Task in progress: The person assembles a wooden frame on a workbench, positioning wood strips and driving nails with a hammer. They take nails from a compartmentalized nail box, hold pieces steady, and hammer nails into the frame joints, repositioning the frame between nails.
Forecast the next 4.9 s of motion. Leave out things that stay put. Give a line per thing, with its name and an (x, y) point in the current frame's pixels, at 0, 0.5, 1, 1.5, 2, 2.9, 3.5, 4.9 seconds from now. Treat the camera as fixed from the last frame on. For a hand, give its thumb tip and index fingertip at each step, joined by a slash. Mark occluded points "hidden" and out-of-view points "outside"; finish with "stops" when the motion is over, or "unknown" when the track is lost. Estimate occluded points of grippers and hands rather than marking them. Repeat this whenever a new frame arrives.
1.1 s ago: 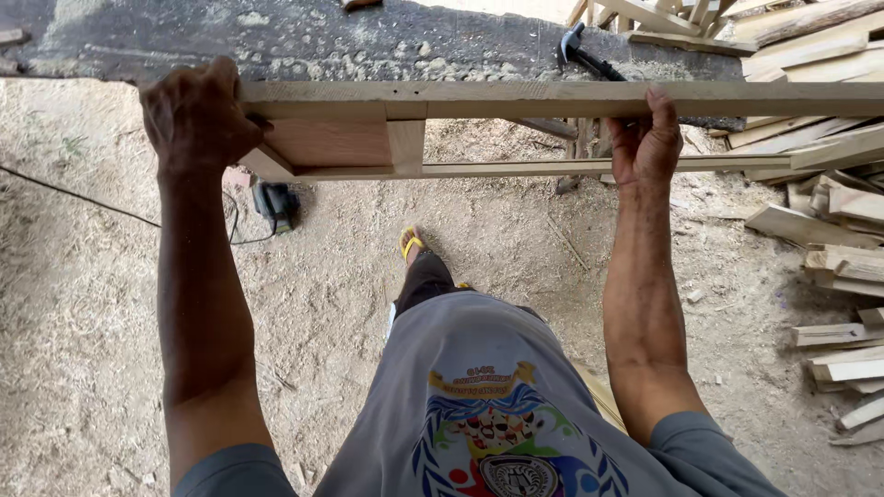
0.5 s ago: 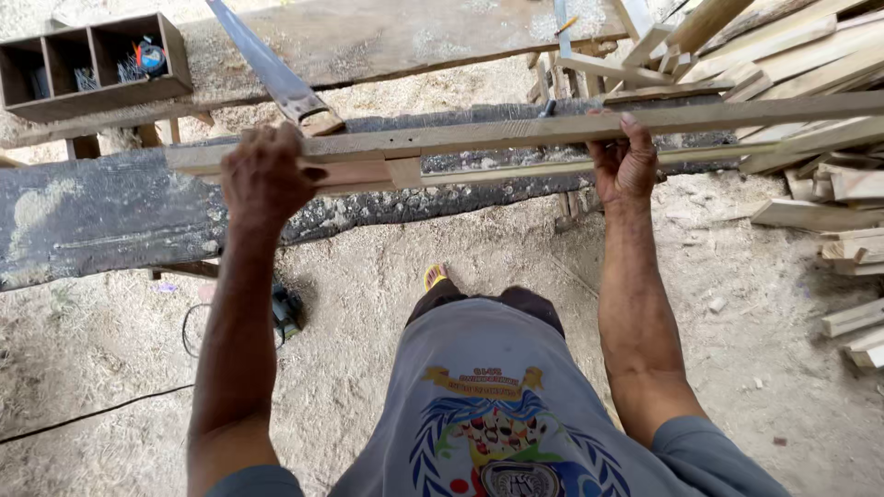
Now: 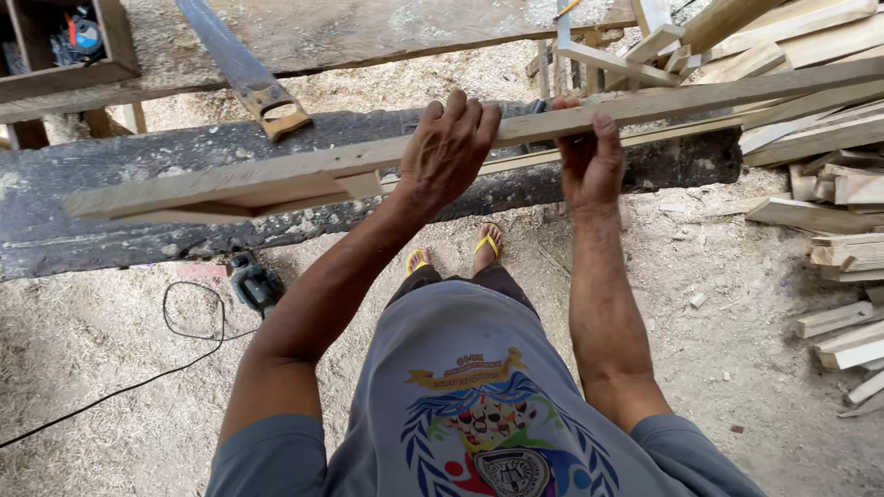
long wooden frame with panel: (504, 134) (505, 125) (440, 159) (451, 147) (478, 110) (452, 138) (423, 106) (361, 127)
claw hammer with black handle: (539, 108) (538, 111) (514, 118) (475, 81) (509, 173) (372, 114) (324, 78) (192, 128)
left hand: (479, 137)/(475, 120) (477, 123)/(467, 121) (502, 128)/(495, 132) (481, 128)/(469, 131) (440, 128)/(433, 96) (232, 93)/(229, 91) (226, 48)/(234, 51) (128, 69)/(136, 75)
right hand: (598, 119)/(587, 101) (545, 127)/(547, 118) (519, 129)/(521, 118) (470, 87)/(471, 72) (494, 184)/(509, 177) (331, 82)/(335, 97) (258, 32)/(275, 46) (124, 85)/(144, 89)

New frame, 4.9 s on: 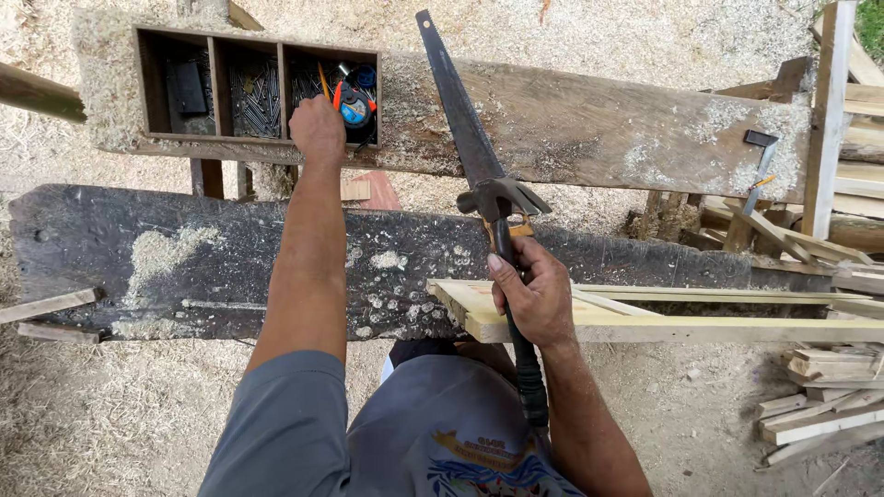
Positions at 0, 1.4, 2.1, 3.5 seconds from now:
long wooden frame with panel: (663, 323) (663, 323) (663, 323) (712, 332)
claw hammer with black handle: (514, 290) (511, 288) (507, 262) (575, 401)
small metal nail: hidden (362, 129) (411, 293) (511, 292)
left hand: (324, 106)/(325, 110) (353, 128)/(354, 128) (435, 284)/(410, 271) (516, 288)/(517, 285)
right hand: (492, 259)/(492, 252) (497, 271)/(493, 244) (483, 251)/(495, 234) (563, 384)/(562, 370)

